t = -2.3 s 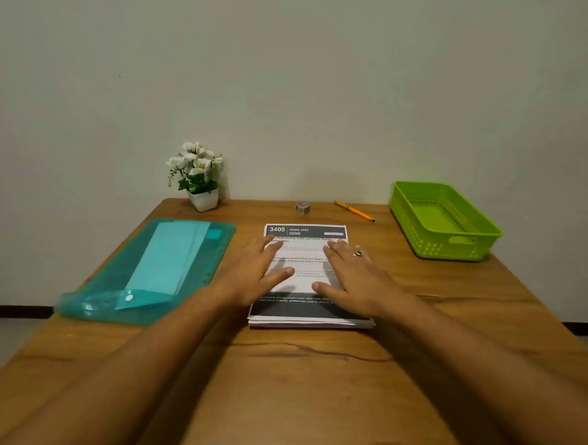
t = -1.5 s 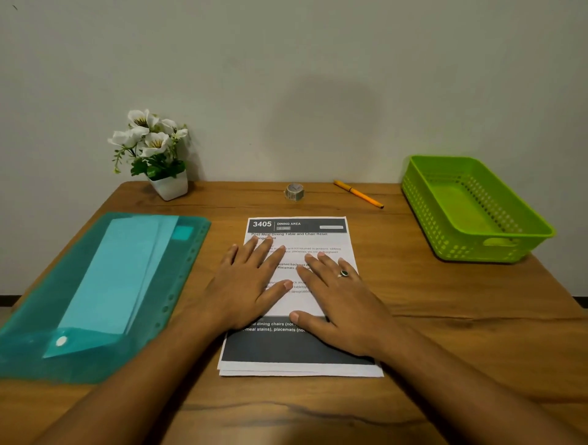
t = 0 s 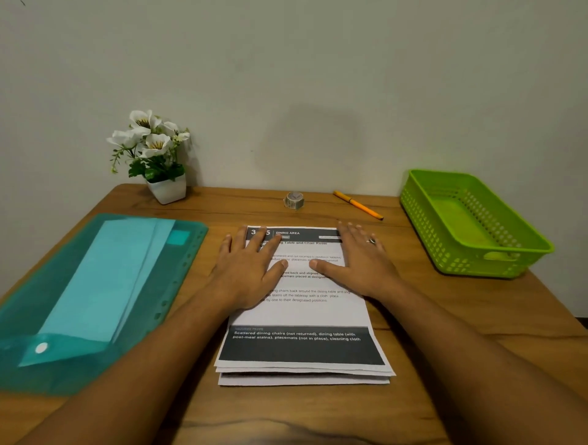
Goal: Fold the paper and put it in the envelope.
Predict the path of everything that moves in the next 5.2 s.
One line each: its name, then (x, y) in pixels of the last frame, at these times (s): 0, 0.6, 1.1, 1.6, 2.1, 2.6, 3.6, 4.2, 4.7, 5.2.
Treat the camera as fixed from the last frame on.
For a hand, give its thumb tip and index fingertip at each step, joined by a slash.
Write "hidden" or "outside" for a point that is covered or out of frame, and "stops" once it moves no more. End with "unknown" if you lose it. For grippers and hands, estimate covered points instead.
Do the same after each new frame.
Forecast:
printed paper sheet (3405): (301, 292) (302, 290) (298, 290) (299, 303) (309, 323) (303, 316) (308, 313) (309, 314) (303, 310) (306, 320)
left hand: (286, 258)/(280, 229) (286, 258)/(268, 217) (262, 253)/(236, 206) (247, 252)/(252, 246) (256, 275)/(272, 267) (285, 274)/(293, 253) (297, 280)/(287, 244) (297, 286)/(290, 248) (284, 264)/(287, 252) (277, 290)/(296, 268)
right hand: (311, 259)/(338, 221) (344, 250)/(350, 235) (351, 243)/(347, 241) (355, 260)/(356, 253) (325, 278)/(328, 269) (311, 273)/(319, 274) (326, 284)/(348, 248) (330, 290)/(348, 244) (348, 266)/(335, 258) (342, 289)/(341, 279)

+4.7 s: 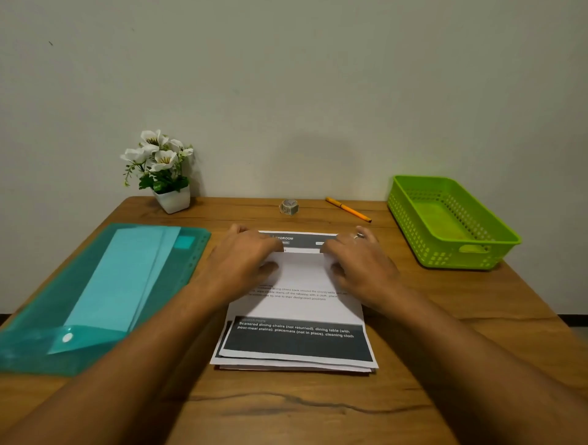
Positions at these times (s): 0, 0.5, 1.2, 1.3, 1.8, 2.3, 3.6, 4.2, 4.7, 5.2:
printed paper sheet (3405): (298, 301) (300, 309) (301, 299) (301, 299) (295, 298) (294, 297) (306, 297) (304, 276) (308, 284) (294, 286)
left hand: (279, 260)/(282, 250) (274, 284)/(291, 264) (291, 292)/(292, 265) (291, 291)/(295, 267) (284, 288)/(266, 256) (283, 286)/(272, 255) (294, 298)/(281, 262) (284, 263)/(286, 248) (295, 296)/(296, 276) (288, 293)/(284, 260)
right hand: (337, 261)/(325, 254) (332, 282)/(331, 273) (315, 290)/(326, 284) (312, 285)/(322, 278) (308, 292)/(322, 258) (305, 289)/(319, 258) (319, 295)/(323, 256) (336, 261)/(328, 251) (320, 297)/(324, 284) (298, 292)/(299, 265)

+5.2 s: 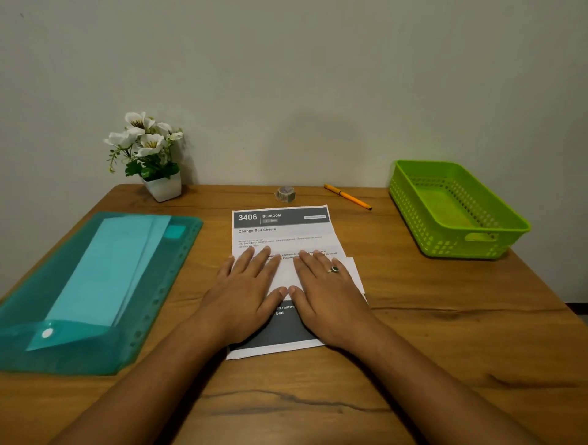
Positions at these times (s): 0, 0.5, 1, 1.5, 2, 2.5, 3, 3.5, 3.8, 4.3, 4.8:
printed paper sheet (3405): (289, 277) (285, 278) (307, 277) (295, 278) (284, 278) (298, 280) (299, 282) (316, 190) (285, 199) (262, 240) (265, 226)
left hand: (283, 285)/(279, 250) (271, 282)/(260, 247) (301, 278)/(287, 245) (268, 280)/(254, 245) (265, 279)/(255, 243) (270, 279)/(256, 248) (262, 271)/(254, 255) (252, 191)/(258, 177) (244, 187)/(254, 171) (270, 167)/(277, 170) (198, 168)/(206, 168)
right hand: (294, 284)/(295, 255) (280, 289)/(290, 253) (325, 283)/(340, 248) (326, 283)/(340, 249) (269, 288)/(280, 251) (333, 285)/(353, 251) (333, 285)/(353, 249) (337, 213)/(414, 157) (316, 190)/(387, 119) (286, 187)/(275, 191) (347, 221)/(345, 226)

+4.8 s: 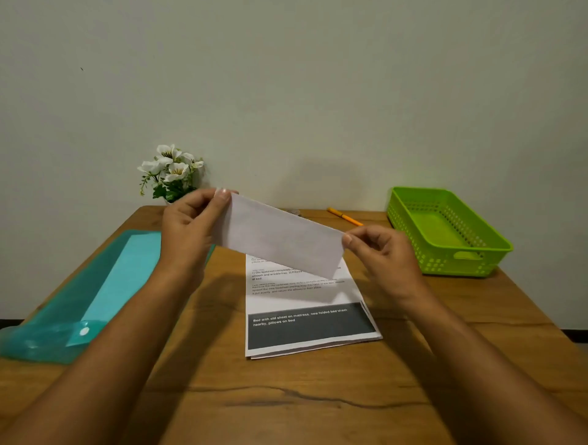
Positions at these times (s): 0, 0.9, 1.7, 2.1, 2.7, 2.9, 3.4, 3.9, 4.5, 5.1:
printed paper sheet (3405): (278, 236) (298, 212) (280, 243) (307, 275) (296, 285) (302, 282) (288, 283) stops
teal plastic document folder: (112, 290) (112, 290) (112, 290) (112, 290) (112, 290) (112, 290) (112, 290) (114, 296) (119, 307) (122, 303)
left hand: (224, 192)/(230, 192) (274, 201)/(269, 195) (245, 203)/(250, 203) (250, 255)/(258, 246) (284, 286)/(282, 260) (282, 289)/(269, 260) (195, 296)/(191, 271) (81, 335)/(81, 317) (77, 364)/(88, 335) (53, 349)/(96, 315)
right hand: (345, 238)/(343, 241) (322, 198)/(314, 196) (338, 238)/(333, 245) (354, 245)/(346, 244) (309, 285)/(316, 258) (333, 282)/(345, 256) (290, 282)/(303, 252) (98, 335)/(116, 329) (110, 354)/(138, 325) (116, 336)/(132, 321)

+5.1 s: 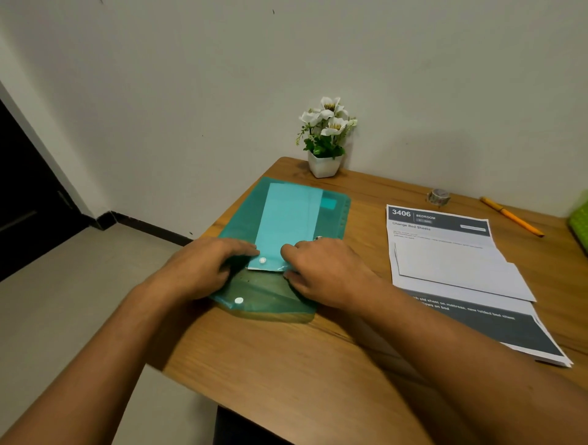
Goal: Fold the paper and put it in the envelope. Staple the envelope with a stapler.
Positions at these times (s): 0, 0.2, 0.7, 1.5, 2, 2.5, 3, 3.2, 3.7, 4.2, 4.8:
white envelope: (287, 225) (287, 225) (287, 225) (288, 236) (306, 220) (450, 128) (450, 209) (431, 221) (404, 218) (405, 219) (387, 209)
teal plastic document folder: (280, 240) (278, 239) (278, 239) (280, 241) (271, 255) (310, 232) stops
left hand: (229, 262)/(260, 244) (244, 251)/(259, 241) (248, 245)/(255, 238) (252, 256)/(260, 247) (243, 263)/(260, 258) (360, 154)/(369, 155) (430, 213)/(429, 201) (411, 224)/(416, 211) (468, 266)/(466, 230) (442, 251)/(440, 259) (414, 227)/(416, 230)
right hand: (281, 268)/(292, 259) (281, 261)/(282, 252) (267, 263)/(272, 255) (285, 288)/(280, 273) (318, 181)/(319, 183) (533, 73)/(522, 75) (530, 238)/(550, 210) (512, 253)/(516, 234) (462, 254)/(478, 240) (488, 258)/(487, 236) (446, 272)/(446, 228)

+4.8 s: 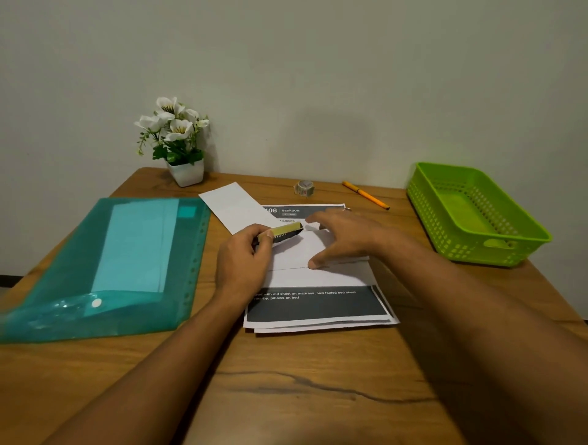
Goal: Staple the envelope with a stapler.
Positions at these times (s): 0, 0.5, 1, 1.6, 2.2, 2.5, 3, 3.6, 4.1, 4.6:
printed paper sheet (3405): (308, 251) (361, 280) (366, 273) (344, 279) (338, 283) (333, 278) (321, 266) (311, 264) (308, 260) (305, 252)
white envelope: (248, 211) (249, 214) (254, 213) (258, 213) (258, 213) (260, 213) (257, 216) (261, 219) stops
left hand: (268, 227)/(273, 228) (284, 243)/(285, 238) (282, 249)/(292, 239) (278, 249)/(292, 234) (281, 249)/(292, 234) (282, 249)/(292, 234) (287, 250)/(298, 238) (295, 254)/(302, 245) (293, 249)/(291, 250) (293, 246)/(293, 246)
right hand: (307, 263)/(307, 218) (363, 273)/(357, 252) (372, 235)/(364, 252) (350, 235)/(340, 255) (340, 239)/(332, 258) (332, 241)/(326, 258) (316, 250)/(314, 241) (315, 257)/(319, 235) (317, 266)/(320, 237) (308, 263)/(310, 231)

